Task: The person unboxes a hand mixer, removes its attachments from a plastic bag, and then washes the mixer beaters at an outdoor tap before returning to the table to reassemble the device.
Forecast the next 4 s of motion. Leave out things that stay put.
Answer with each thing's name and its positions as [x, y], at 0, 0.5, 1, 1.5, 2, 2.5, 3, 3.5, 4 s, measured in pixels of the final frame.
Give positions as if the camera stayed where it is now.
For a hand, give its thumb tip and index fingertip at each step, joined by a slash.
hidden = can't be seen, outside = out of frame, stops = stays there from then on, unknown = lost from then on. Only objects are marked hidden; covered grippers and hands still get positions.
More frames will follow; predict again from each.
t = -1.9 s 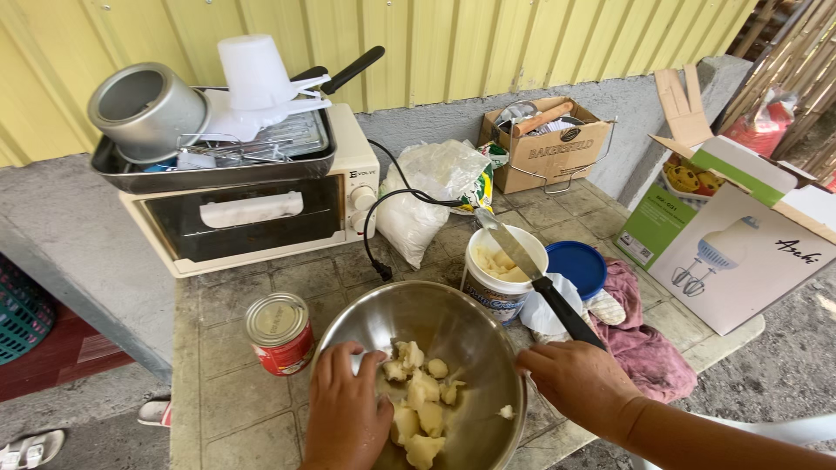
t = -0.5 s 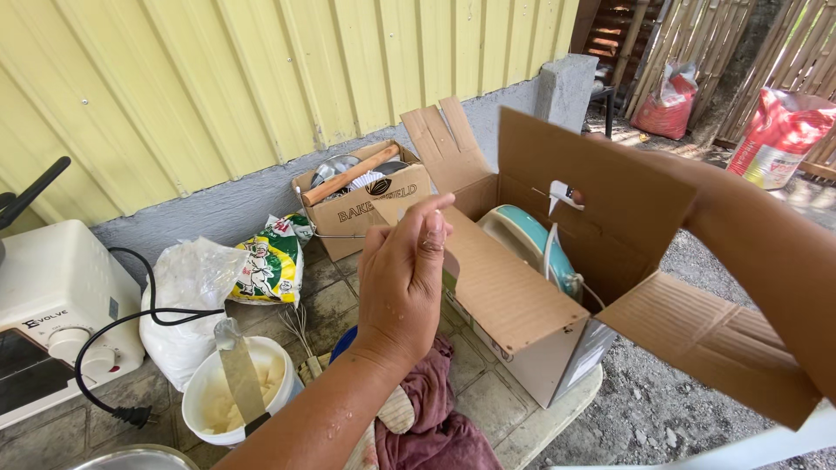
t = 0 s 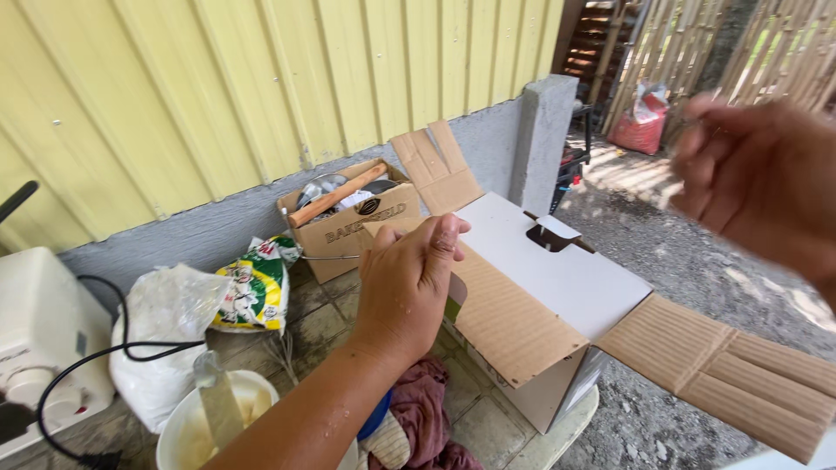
green and white cardboard mixer box: [536, 300] [536, 296] [552, 291] [531, 282] [524, 307] [535, 297] [520, 299] [478, 243] [473, 251]
white and teal hand mixer: [529, 265] [529, 265] [529, 265] [522, 253] [534, 223] outside outside outside [778, 314]
left hand: [452, 225]/[466, 235] [475, 203]/[434, 264] [535, 145]/[502, 193] [544, 88]/[535, 139] [403, 147]/[411, 172] [487, 207]/[468, 185] [554, 448]/[585, 287] [534, 324]/[532, 204] outside/[531, 346]
right hand: [721, 118]/[696, 130] [544, 213]/[553, 219] [606, 157]/[584, 192] [513, 281]/[541, 232] [538, 215]/[562, 165] outside [754, 389]/[795, 380] outside outside

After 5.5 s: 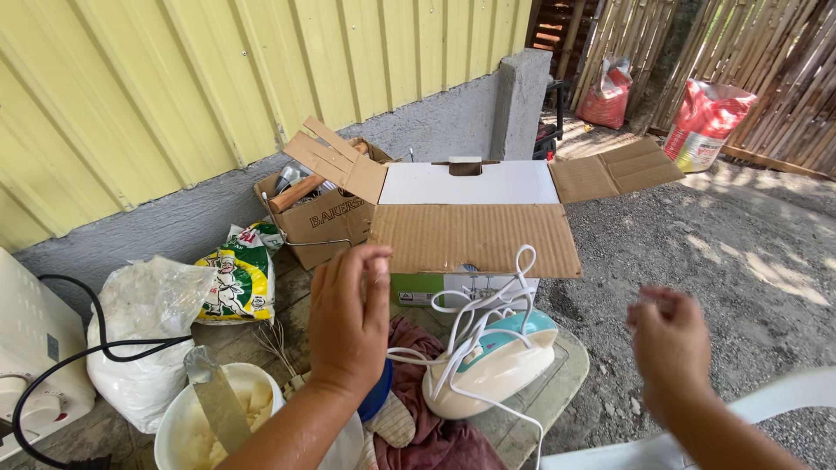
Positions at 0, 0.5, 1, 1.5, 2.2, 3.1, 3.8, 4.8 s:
green and white cardboard mixer box: [470, 228] [466, 220] [472, 220] [478, 213] [475, 208] [478, 232] [474, 246] [472, 255]
clear plastic bag of mixer attachments: hidden hidden hidden hidden hidden hidden [448, 252] [431, 254]
left hand: [380, 266]/[382, 257] [487, 196]/[465, 189] [477, 181]/[449, 173] [431, 177]/[422, 173] [436, 149]/[407, 146] [404, 168]/[391, 166] [399, 223]/[414, 180] [395, 242]/[410, 183]
right hand: [640, 310]/[648, 295] [520, 204]/[512, 181] [501, 200]/[493, 169] [460, 113]/[475, 168] [508, 128]/[513, 126] [501, 129]/[509, 134] [515, 169]/[520, 164] [451, 284]/[453, 285]

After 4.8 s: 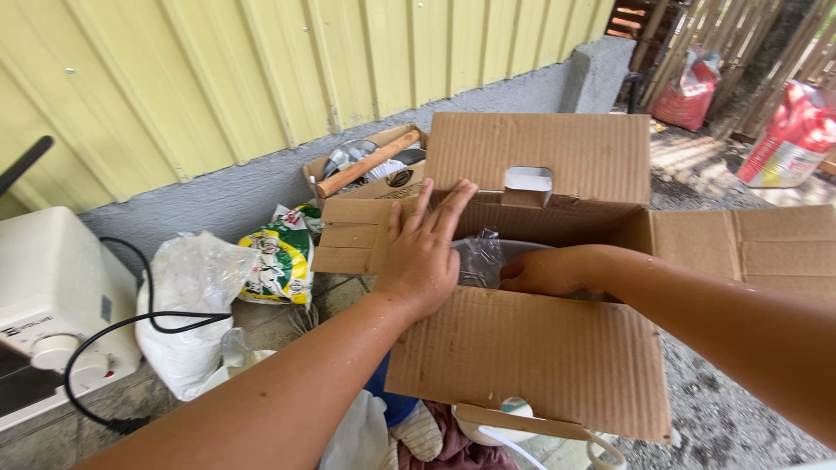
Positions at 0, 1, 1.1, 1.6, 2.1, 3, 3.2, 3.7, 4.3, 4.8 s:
green and white cardboard mixer box: [533, 274] [535, 274] [529, 283] [525, 249] [518, 242] stops
white and teal hand mixer: [496, 428] [496, 428] [496, 428] [496, 428] [496, 428] [496, 428] [496, 428] [496, 428] [496, 428] [510, 416]
clear plastic bag of mixer attachments: [481, 258] [708, 280] [726, 289] [701, 294] [581, 205] [530, 146] hidden hidden hidden hidden
left hand: [445, 245]/[470, 182] [445, 246]/[473, 188] [441, 260]/[467, 198] [462, 218]/[474, 167] [500, 146]/[501, 149] [377, 166]/[391, 177] [354, 225]/[383, 226] [480, 385]/[425, 321] [394, 329]/[366, 287] [459, 425]/[471, 402]
right hand: [499, 294]/[501, 293] [698, 275]/[696, 253] [714, 281]/[713, 262] [733, 283]/[719, 280] [596, 227]/[572, 219] [600, 103]/[582, 130] [598, 136]/[591, 147] [569, 467]/[572, 451] [634, 447]/[645, 449] [548, 377]/[517, 321]

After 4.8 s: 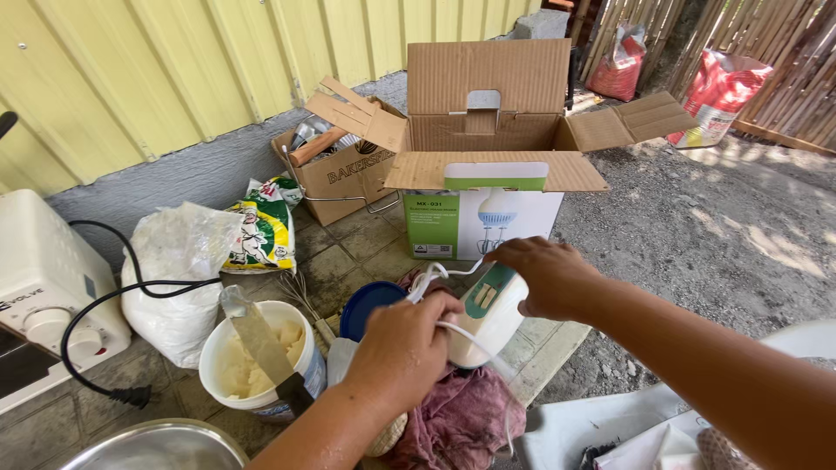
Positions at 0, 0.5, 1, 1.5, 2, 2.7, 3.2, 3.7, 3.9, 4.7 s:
white and teal hand mixer: [489, 313] [568, 372] [594, 359] [502, 337] [659, 351] outside hidden [347, 260] [386, 299] [416, 323]
left hand: [448, 329]/[455, 313] [395, 276]/[401, 313] [408, 296]/[434, 337] [486, 406]/[461, 463] [333, 235]/[403, 268] outside unknown
right hand: [517, 295]/[487, 251] [595, 363]/[597, 371] [630, 342]/[637, 376] [483, 296]/[516, 301] [722, 297]/[729, 334] outside unknown

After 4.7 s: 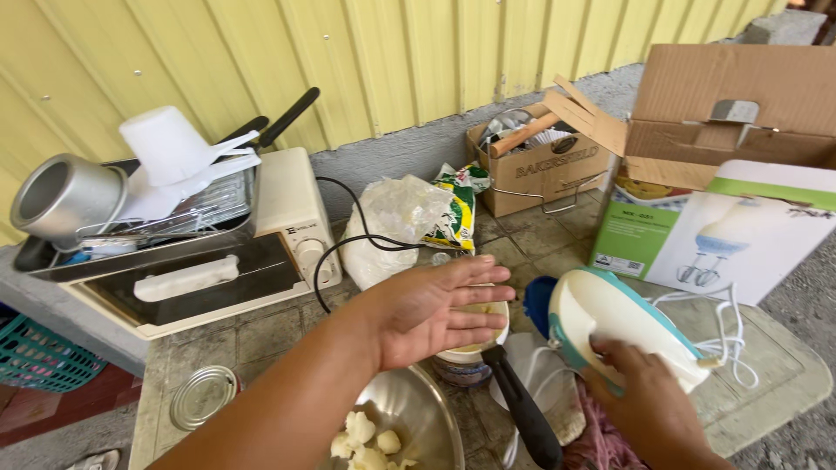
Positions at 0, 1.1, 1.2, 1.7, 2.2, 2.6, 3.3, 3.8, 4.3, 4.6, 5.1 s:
white and teal hand mixer: [620, 333] hidden hidden [603, 326] [603, 326] [621, 328] [631, 346] [622, 372] stops
metal mixer beater: hidden [137, 214] [102, 190] [385, 9] [494, 178] [764, 318] outside outside outside [800, 386] [796, 385]
stack of white plastic measuring cups: [170, 148] [170, 148] [170, 148] [154, 148] [145, 147] stops
left hand: [490, 263]/[506, 280] [116, 207]/[38, 169] [97, 184]/[1, 143] [148, 184]/[122, 154] [367, 227]/[373, 203] [590, 279]/[580, 282] [585, 338]/[590, 276] [573, 358]/[602, 291] [553, 355]/[600, 291] [551, 357]/[590, 299] [548, 349]/[588, 303]
right hand: [585, 376]/[604, 345] [197, 234]/[196, 223] [192, 207]/[189, 180] [388, 60]/[394, 74] [536, 159]/[542, 176] [712, 343]/[683, 365] [785, 309]/[773, 316] [790, 353]/[779, 358] [744, 346]/[732, 349] [711, 342]/[701, 349] [695, 354]/[689, 346]

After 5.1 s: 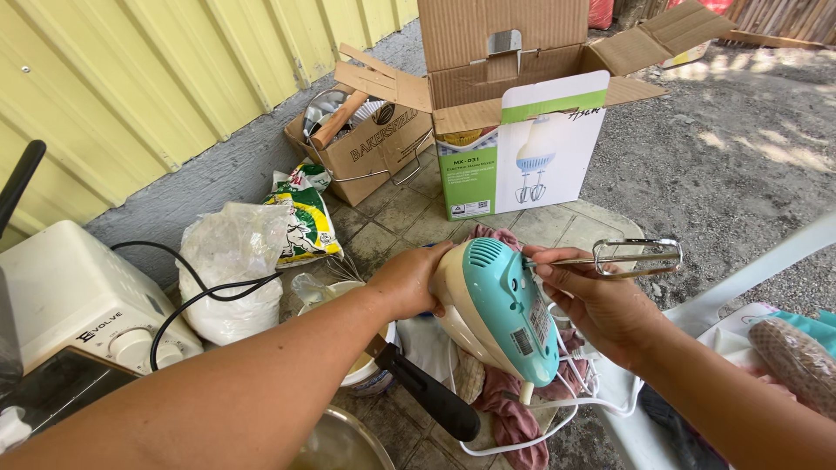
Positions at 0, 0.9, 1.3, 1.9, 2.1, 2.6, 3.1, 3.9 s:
white and teal hand mixer: [496, 311] [503, 311] [497, 312] [497, 313] [498, 315] [494, 313] [502, 307] [450, 320]
metal mixer beater: [614, 258] [639, 272] [644, 260] [625, 265] [621, 272] [586, 265] [593, 245] hidden
left hand: [439, 317]/[455, 258] [444, 313]/[468, 252] [439, 315]/[462, 249] [437, 313]/[458, 256] [435, 316]/[460, 256] [433, 315]/[453, 260] [455, 315]/[454, 245] outside
right hand: [545, 266]/[539, 261] [574, 252]/[577, 262] [584, 243]/[589, 256] [603, 279]/[657, 278] [603, 312]/[607, 230] [561, 287]/[570, 262] [570, 268]/[571, 232] [369, 238]/[365, 230]

